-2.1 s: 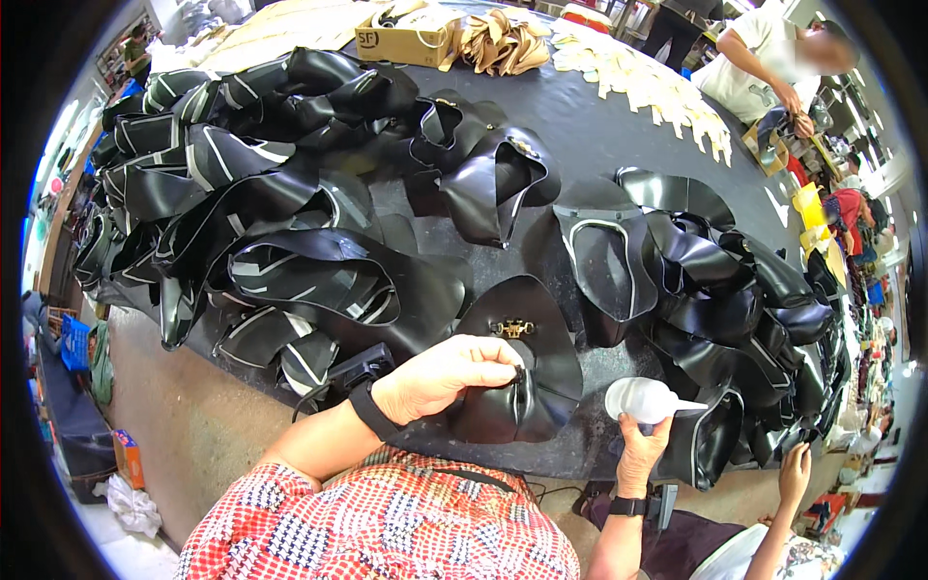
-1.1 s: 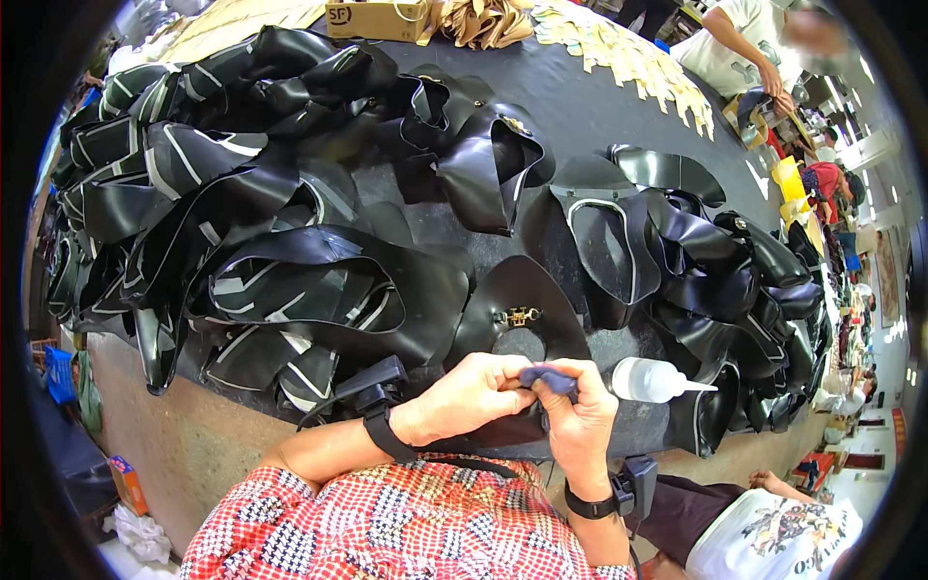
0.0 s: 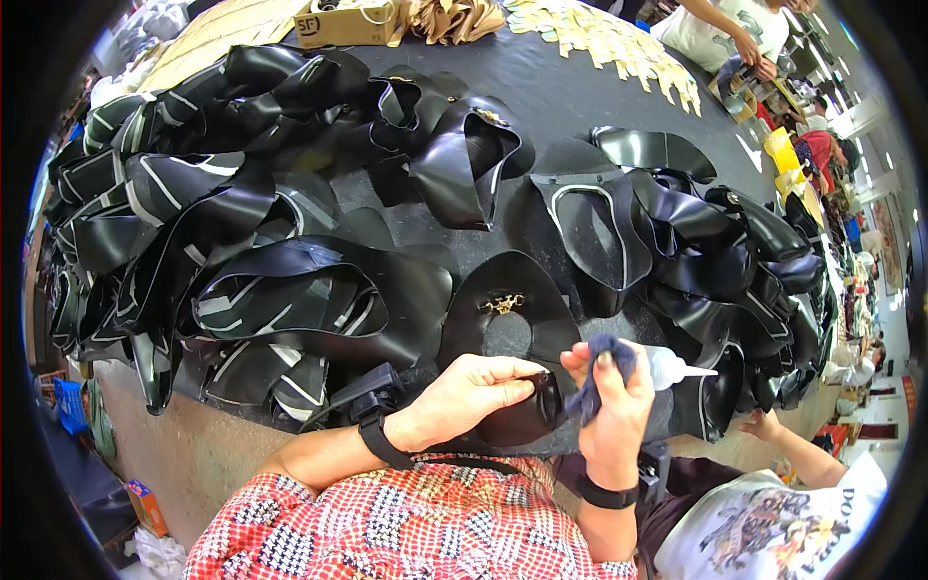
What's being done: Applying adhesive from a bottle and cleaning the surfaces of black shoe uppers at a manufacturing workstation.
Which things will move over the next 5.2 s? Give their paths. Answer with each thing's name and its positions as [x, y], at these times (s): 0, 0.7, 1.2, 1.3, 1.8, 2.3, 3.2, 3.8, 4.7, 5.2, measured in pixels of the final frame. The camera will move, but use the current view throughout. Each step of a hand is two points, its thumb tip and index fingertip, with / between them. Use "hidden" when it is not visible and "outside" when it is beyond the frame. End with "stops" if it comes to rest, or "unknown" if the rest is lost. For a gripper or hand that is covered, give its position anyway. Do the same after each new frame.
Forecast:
small blue cloth: [605, 364] [588, 355] [581, 358] [583, 355] [564, 371] [577, 380] [569, 367] [592, 370] [563, 394] [556, 400]
left hand: [529, 392]/[546, 373] [537, 393]/[556, 374] [533, 399]/[548, 381] [537, 395]/[554, 372] [534, 384]/[550, 362] [538, 381]/[557, 359] [534, 377]/[551, 355] [535, 376]/[552, 353] [529, 393]/[546, 376] [516, 411]/[531, 388]
right hand: [600, 355]/[601, 347] [581, 351]/[586, 346] [561, 358]/[571, 350] [573, 354]/[585, 349] [546, 367]/[557, 354] [559, 379]/[575, 357] [552, 364]/[557, 347] [576, 367]/[582, 346] [554, 386]/[561, 369] [546, 396]/[556, 387]

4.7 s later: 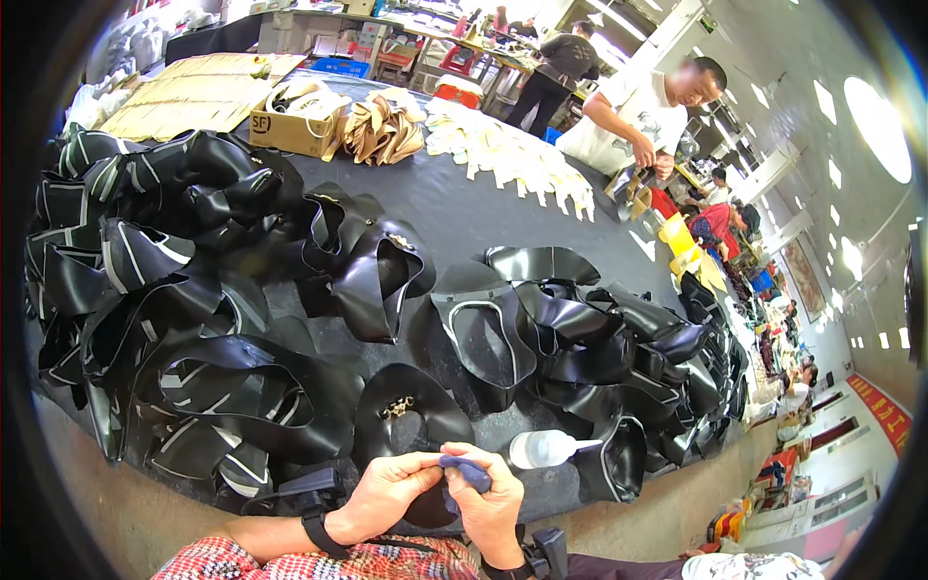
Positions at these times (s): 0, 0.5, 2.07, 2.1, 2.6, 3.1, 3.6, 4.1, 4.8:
small blue cloth: [465, 473] [461, 479] [473, 450] [474, 449] [469, 458] [475, 472] [501, 460] [478, 466] [512, 447]
left hand: [437, 474]/[450, 461] [428, 491]/[439, 472] [445, 477]/[456, 465] [447, 478]/[457, 466] [447, 472]/[460, 459] [442, 468]/[453, 460] [443, 467]/[456, 458] stops
right hand: [457, 467]/[461, 454] [451, 476]/[459, 469] [455, 448]/[460, 443] [458, 444]/[464, 441] [448, 461]/[454, 452] [459, 474]/[461, 453] [491, 457]/[495, 445] [464, 460]/[471, 453] [503, 438]/[504, 430]

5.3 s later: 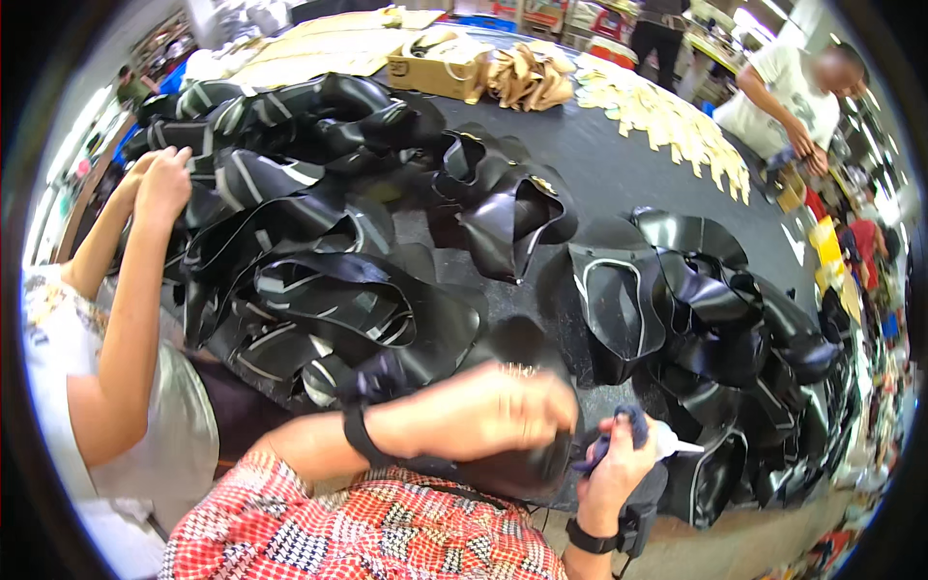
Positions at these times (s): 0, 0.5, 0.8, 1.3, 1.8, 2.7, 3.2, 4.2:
translucent squeeze bottle with nozzle: [663, 439] [663, 439] [663, 439] [663, 439] [646, 446] [632, 413] [673, 431] [598, 524]
small blue cloth: [624, 429] [574, 438] [518, 448] [544, 472] [649, 459] [636, 431] [685, 450] [631, 521]
black shoe upper with gold buckle: [515, 406] [581, 229] [600, 276] stops
black shoe upper with gold buckle: [515, 222] [515, 222] [487, 215] [583, 186] [575, 436] [580, 445] [575, 442] [566, 371]
left hand: [556, 438]/[570, 425] [610, 275]/[635, 244] [480, 262]/[501, 256] [597, 138]/[616, 136] [565, 446]/[571, 434] [600, 459]/[603, 441] [606, 440]/[599, 413] [604, 437]/[604, 427]
right hand: [623, 417]/[626, 415] [561, 437]/[568, 433] [498, 446]/[507, 454] [533, 462]/[532, 459] [616, 458]/[676, 425] [605, 435]/[639, 386] [658, 450]/[682, 405] [597, 541]/[595, 498]

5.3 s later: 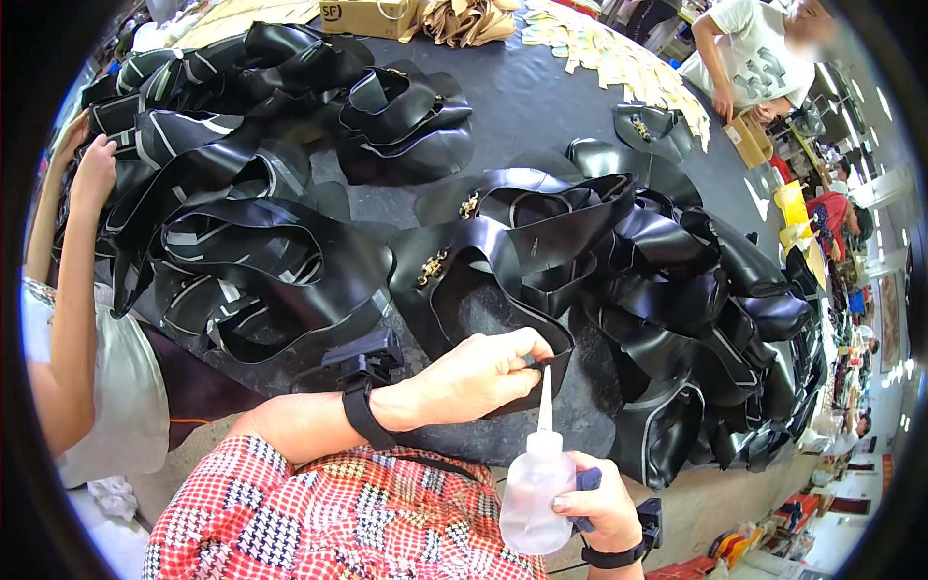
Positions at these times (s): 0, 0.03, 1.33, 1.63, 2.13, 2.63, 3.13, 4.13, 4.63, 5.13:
translucent squeeze bottle with nozzle: [538, 493] [538, 492] [612, 383] stops
small blue cloth: [586, 483] [585, 482] [607, 437] [564, 458] [519, 436] [558, 424] [537, 405] [529, 431] [559, 436] [538, 410]
black shoe upper with gold buckle: [478, 300] [478, 300] [468, 310] [469, 332] [440, 350] [443, 359] [446, 361] [449, 365] stops
left hand: [536, 379]/[544, 363] [537, 379]/[545, 363] [519, 396]/[530, 384] [524, 422]/[532, 409] [498, 448]/[515, 442] [510, 430]/[516, 433] [502, 438]/[506, 431] [508, 435]/[528, 430] [517, 434]/[535, 432] [513, 440]/[524, 438]
right hand: [553, 503]/[540, 464] [552, 503]/[540, 464] [595, 430]/[620, 420] [537, 451]/[567, 439] [505, 424]/[516, 411] [547, 416]/[554, 403] [532, 394]/[537, 392] [520, 422]/[532, 412] [541, 433]/[551, 409] [525, 407]/[536, 396]

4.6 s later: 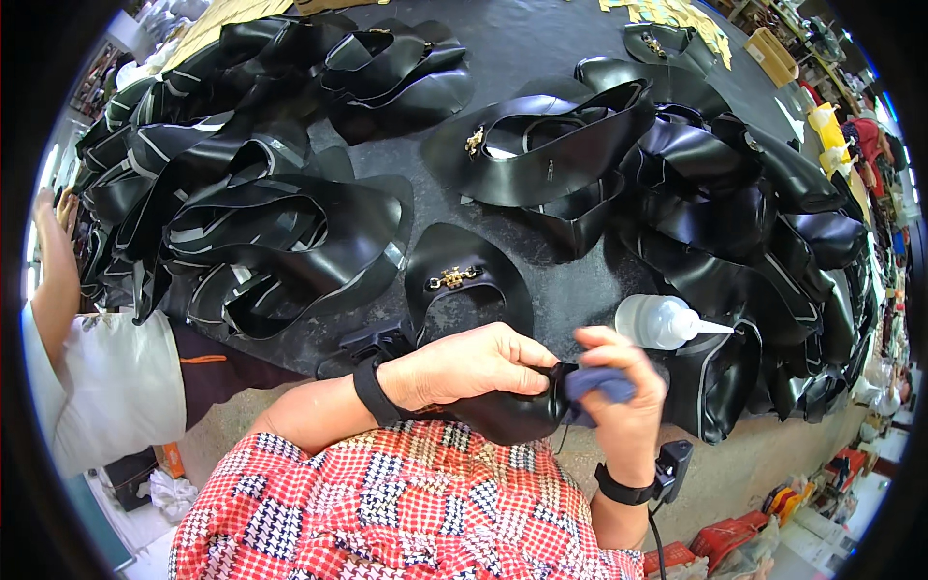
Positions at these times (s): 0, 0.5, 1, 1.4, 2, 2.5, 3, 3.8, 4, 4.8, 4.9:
small blue cloth: [597, 386] [575, 356] [608, 379] [583, 376] [624, 370] [602, 362] [594, 364] [595, 345] [617, 328] [605, 349] [603, 370]
black shoe upper with gold buckle: [471, 315] [474, 319] [472, 317] [471, 320] [476, 322] [480, 324] [480, 324] [482, 331] [480, 327] [476, 332] [475, 335]
right hand: [577, 384]/[587, 355] [561, 354]/[572, 341] [599, 367]/[603, 352] [564, 377]/[570, 352] [609, 361]/[616, 350] [568, 349]/[580, 345] [562, 367]/[571, 352] [571, 338]/[577, 330] [599, 313]/[604, 308] [602, 332]/[608, 319] [582, 373]/[587, 353]

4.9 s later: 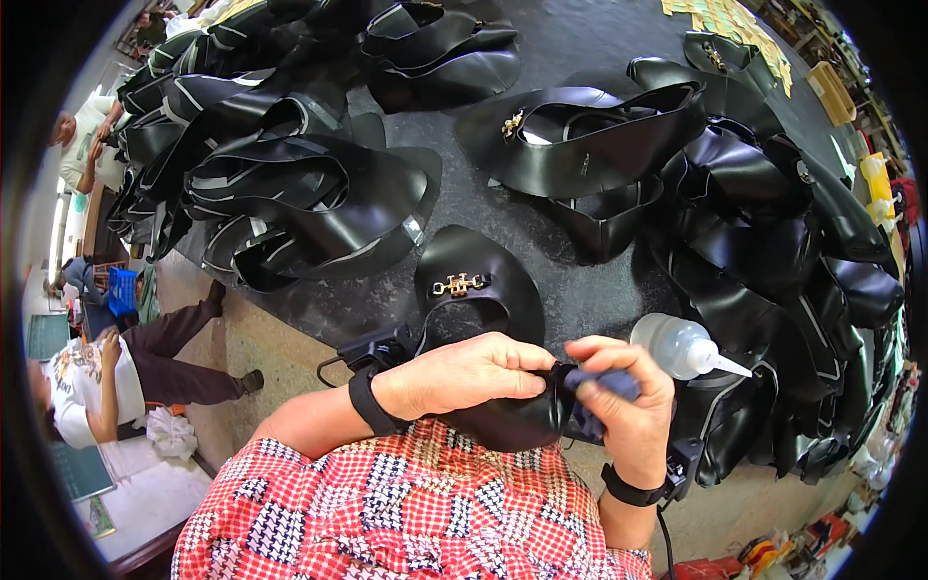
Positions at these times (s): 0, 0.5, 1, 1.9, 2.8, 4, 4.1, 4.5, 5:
small blue cloth: [603, 387] [570, 377] [571, 383] [576, 378] [585, 358] [590, 406] [572, 402] [559, 386] [581, 382]
left hand: [544, 391]/[561, 390] [539, 392]/[561, 391] [530, 394]/[553, 391] [530, 396]/[543, 384] [535, 392]/[552, 380] [537, 386]/[567, 373] [538, 388]/[568, 375] [530, 400]/[557, 394] [533, 391]/[560, 381]
right hand: [581, 385]/[590, 365] [539, 368]/[553, 360] [542, 382]/[553, 362] [550, 369]/[558, 360] [562, 349]/[571, 338] [558, 410]/[579, 384] [548, 403]/[563, 381] [546, 383]/[559, 363] [555, 383]/[565, 361]

